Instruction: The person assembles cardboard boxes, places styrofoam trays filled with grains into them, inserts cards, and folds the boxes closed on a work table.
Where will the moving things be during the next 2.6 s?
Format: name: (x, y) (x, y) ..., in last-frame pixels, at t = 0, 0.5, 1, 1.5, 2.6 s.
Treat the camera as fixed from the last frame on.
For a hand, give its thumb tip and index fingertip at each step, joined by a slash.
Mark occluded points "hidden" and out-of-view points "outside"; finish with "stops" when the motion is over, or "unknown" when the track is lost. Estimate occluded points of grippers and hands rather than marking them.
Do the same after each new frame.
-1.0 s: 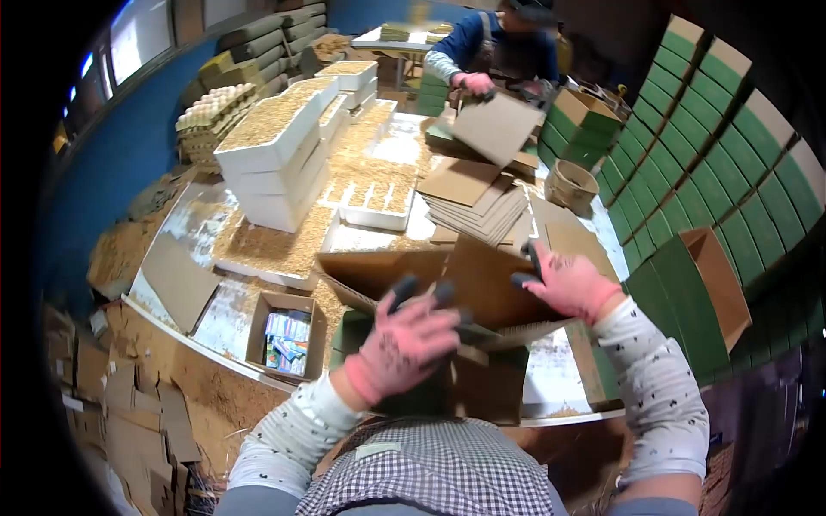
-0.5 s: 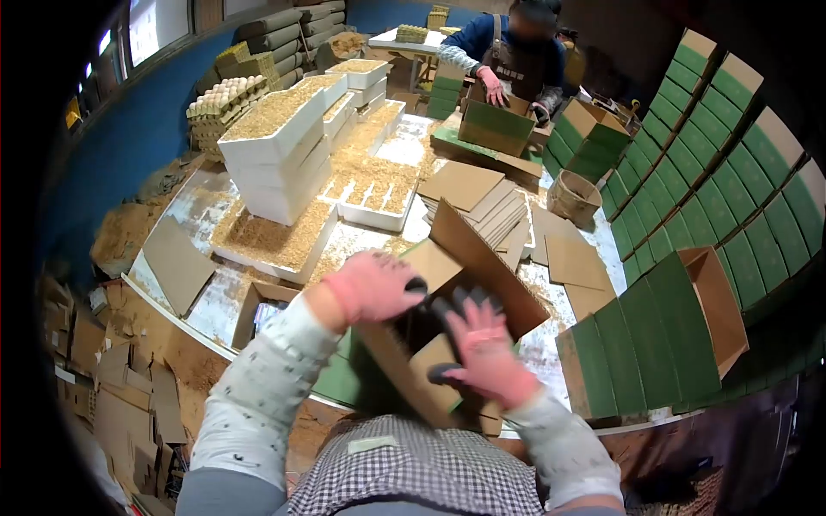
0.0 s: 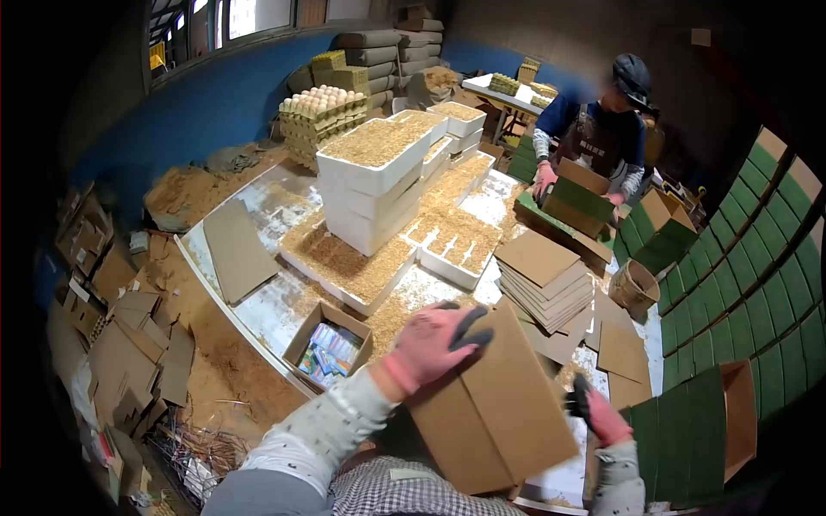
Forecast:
green and brown cardboard box: (488, 402) (497, 371) (507, 373) stops
white styrofoam tray filled with grains: (374, 151) (377, 147) (492, 275) (490, 365) (513, 366)
flat brown cardboard sheet: (537, 257) (537, 257) (537, 257) (537, 257) (632, 278)
left hand: (477, 349)/(472, 313) (369, 166)/(337, 187) (396, 298)/(412, 291) (412, 356)/(411, 316) (467, 366)/(478, 335)
right hand: (570, 391)/(571, 378) (518, 434)/(516, 414) (592, 381)/(575, 342) (549, 413)/(558, 388) (656, 354)/(677, 321)

